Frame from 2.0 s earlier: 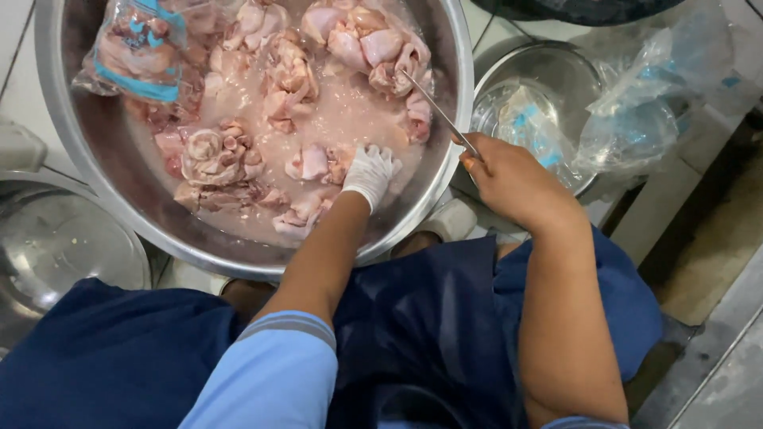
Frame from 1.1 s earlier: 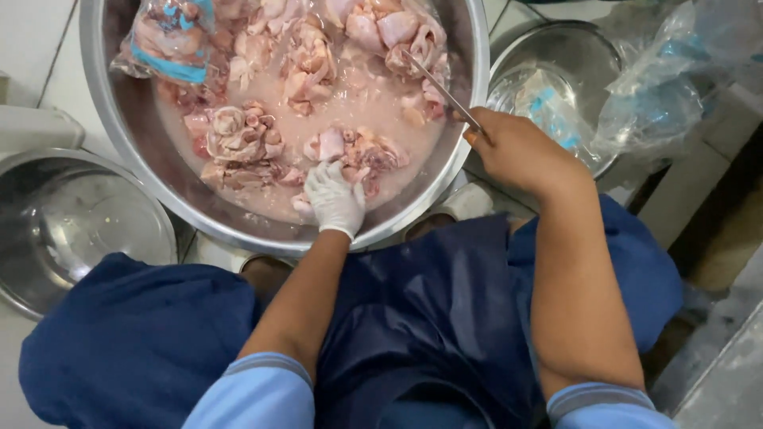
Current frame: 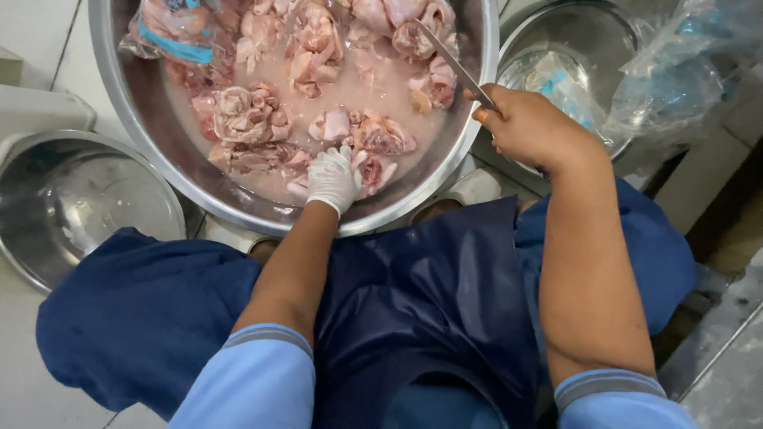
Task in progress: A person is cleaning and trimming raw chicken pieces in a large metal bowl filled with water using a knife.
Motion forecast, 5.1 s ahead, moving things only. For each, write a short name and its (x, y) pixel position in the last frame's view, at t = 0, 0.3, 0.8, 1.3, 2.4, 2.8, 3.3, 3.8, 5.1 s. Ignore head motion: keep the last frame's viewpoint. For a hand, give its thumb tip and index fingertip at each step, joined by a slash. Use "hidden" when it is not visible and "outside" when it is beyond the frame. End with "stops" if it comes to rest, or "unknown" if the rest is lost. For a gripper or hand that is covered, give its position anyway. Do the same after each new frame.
steel kitchen knife: (460, 70) (461, 69) (451, 72) (450, 81) (432, 123) (427, 135) (432, 109) (444, 106) (434, 115)
left hand: (357, 172)/(344, 159) (355, 158)/(348, 146) (371, 184)/(354, 147) (371, 180)/(353, 150) (341, 203)/(337, 174) (338, 211)/(329, 188) (341, 207)/(331, 184) (343, 212)/(340, 182) (333, 222)/(332, 188)
right hand: (483, 113)/(473, 112) (480, 111)/(466, 101) (474, 111)/(478, 122) (472, 115)/(479, 121) (449, 139)/(449, 140) (453, 148)/(456, 152) (462, 139)/(453, 113) (469, 130)/(460, 110) (458, 135)/(452, 122)

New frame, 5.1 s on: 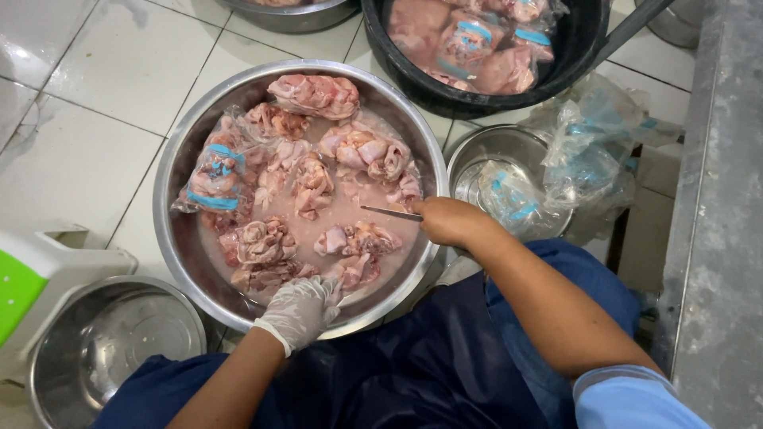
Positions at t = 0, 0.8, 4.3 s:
steel kitchen knife: (402, 214) (358, 211) hidden
left hand: (337, 313)/(333, 285) (360, 288)/(357, 260) unknown
right hand: (422, 225)/(417, 217) (382, 231)/(367, 209) (453, 80)/(444, 75)

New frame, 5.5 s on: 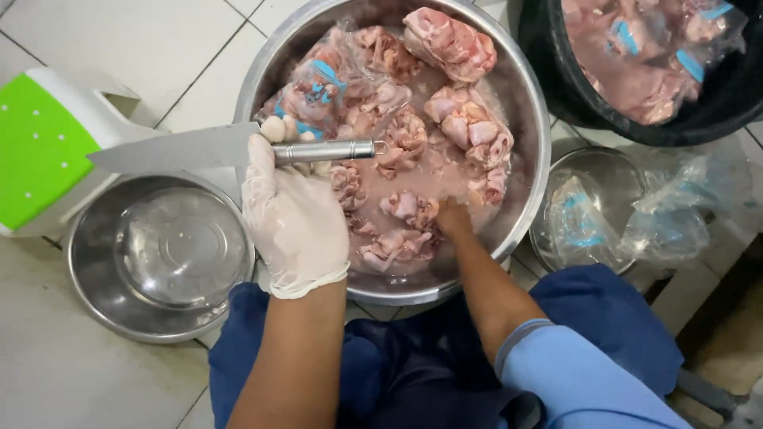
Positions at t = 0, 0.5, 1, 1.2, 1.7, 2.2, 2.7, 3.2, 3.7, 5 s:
steel kitchen knife: (238, 147) (189, 173) (164, 169) (173, 160) (186, 155) (176, 162) (193, 162) (198, 149) (205, 152) (186, 152)
clump of raw chicken drumsticks: (412, 209) (415, 210) (402, 207) (401, 202) (408, 202) (402, 214) (394, 217) (400, 209) (391, 223) (383, 108)
left hand: (254, 145)/(273, 129) (200, 164)/(216, 147) (167, 168)/(186, 144) (181, 154)/(198, 132) (192, 148)/(212, 126) (181, 156)/(201, 131) (196, 157)/(215, 133) (206, 147)/(227, 121) (215, 147)/(233, 123) (195, 150)/(212, 127)
right hand: (444, 201)/(446, 205) (416, 226)/(442, 199) (411, 224)/(421, 193) (411, 225)/(423, 194) (422, 227)/(432, 195) (418, 239)/(429, 201) (415, 240)/(423, 201) (418, 225)/(424, 195) (427, 235)/(418, 211) (422, 179)/(419, 183)

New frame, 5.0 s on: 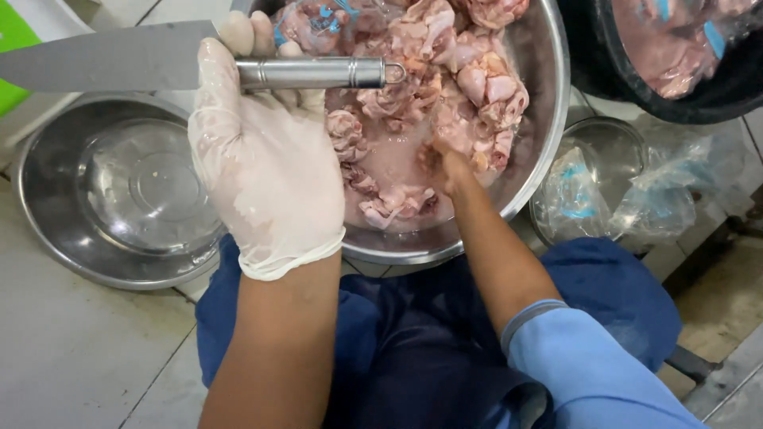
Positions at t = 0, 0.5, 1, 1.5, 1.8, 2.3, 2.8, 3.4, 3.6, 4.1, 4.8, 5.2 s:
steel kitchen knife: (193, 60) (253, 53) (263, 45) (265, 51) (260, 52) (249, 63) (267, 67) (265, 60) (263, 54) (268, 57) (284, 55) (281, 60)
small clump of raw chicken pieces: (397, 206) (397, 206) (391, 206) (393, 204) (401, 203) (418, 187) (415, 184) (411, 181) (404, 178) (408, 177) (402, 178) (410, 183)
left hand: (206, 58)/(230, 28) (257, 54)/(284, 24) (269, 48)/(300, 18) (271, 51)/(303, 23) (276, 53)/(305, 23) (269, 66)/(288, 40) (287, 71)/(307, 48) (281, 64)/(305, 37) (280, 60)/(302, 35) (285, 63)/(307, 39) (303, 59)/(325, 36) (303, 63)/(324, 39)
right hand: (428, 137)/(425, 141) (425, 177)/(421, 182) (394, 180)/(402, 180) (401, 207)/(405, 182) (388, 223)/(384, 179) (400, 197)/(414, 165) (406, 205)/(404, 166) (420, 168)/(424, 171) (410, 172)/(410, 178) (402, 188)/(433, 169) (413, 176)/(415, 173) (429, 200)/(431, 171)

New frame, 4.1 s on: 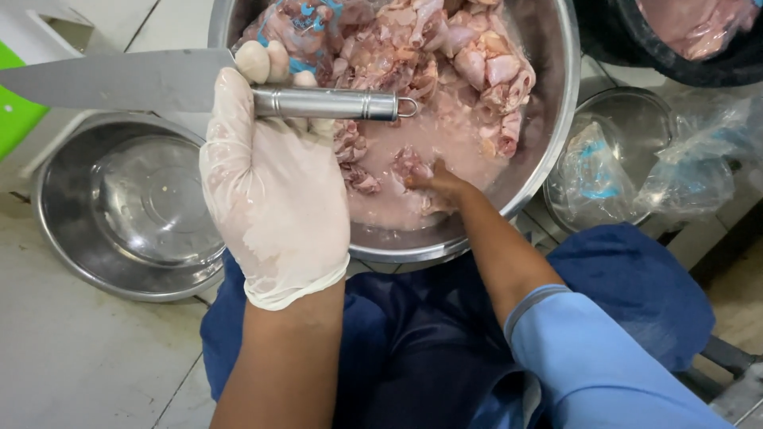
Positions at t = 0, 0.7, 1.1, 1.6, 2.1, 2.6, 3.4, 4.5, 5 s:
steel kitchen knife: (207, 85) (225, 80) (224, 84) (285, 84) (431, 86) (560, 98) (566, 121) (534, 111) (549, 116)
small clump of raw chicken pieces: (411, 172) (406, 173) (417, 175) (427, 178) (427, 178) (427, 178) (427, 178) (455, 189) (444, 195)
left hand: (228, 88)/(248, 59) (247, 80)/(268, 52) (250, 84)/(270, 55) (334, 76)/(347, 63) (466, 111)/(479, 103) (478, 135)/(478, 131) (411, 142)/(387, 140) (454, 175)/(429, 162) (435, 183)/(427, 181)
right hand: (406, 183)/(438, 159) (417, 170)/(421, 165) (438, 191)/(439, 161) (495, 144)/(480, 139) (510, 153)/(505, 109) (579, 133)/(574, 102) (609, 153)/(594, 142) (573, 131)/(573, 131) (586, 137)/(583, 134)

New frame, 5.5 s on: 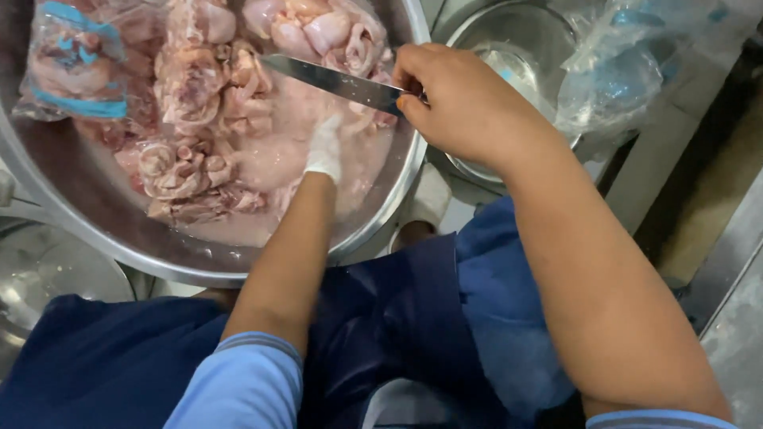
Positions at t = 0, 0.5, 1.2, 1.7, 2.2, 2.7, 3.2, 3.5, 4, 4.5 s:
steel kitchen knife: (352, 87) (377, 77) (382, 67) (369, 60) (373, 55) (361, 59) (348, 62) (359, 64) (358, 54) (329, 81)
raw chicken pieces with yellowish skin: (372, 119) (374, 118) (378, 122) (402, 119) (387, 114) (368, 106) (373, 108) (374, 140) (376, 122) (363, 146)
left hand: (336, 115)/(337, 116) (338, 108)/(357, 111) (346, 118)/(362, 110) (360, 105)/(375, 107) (353, 120)/(347, 113) (380, 105)/(359, 72) (388, 87)/(379, 101) (371, 86)/(355, 106) (385, 150)/(368, 116) (351, 156)/(349, 141)
right hand: (405, 98)/(407, 100) (435, 95)/(435, 99) (437, 85)/(438, 88) (428, 83)/(425, 80) (436, 78)/(438, 78) (432, 79)/(427, 87) (417, 84)/(419, 86) (423, 79)/(421, 74) (420, 86)/(426, 81) (377, 100)/(381, 87)

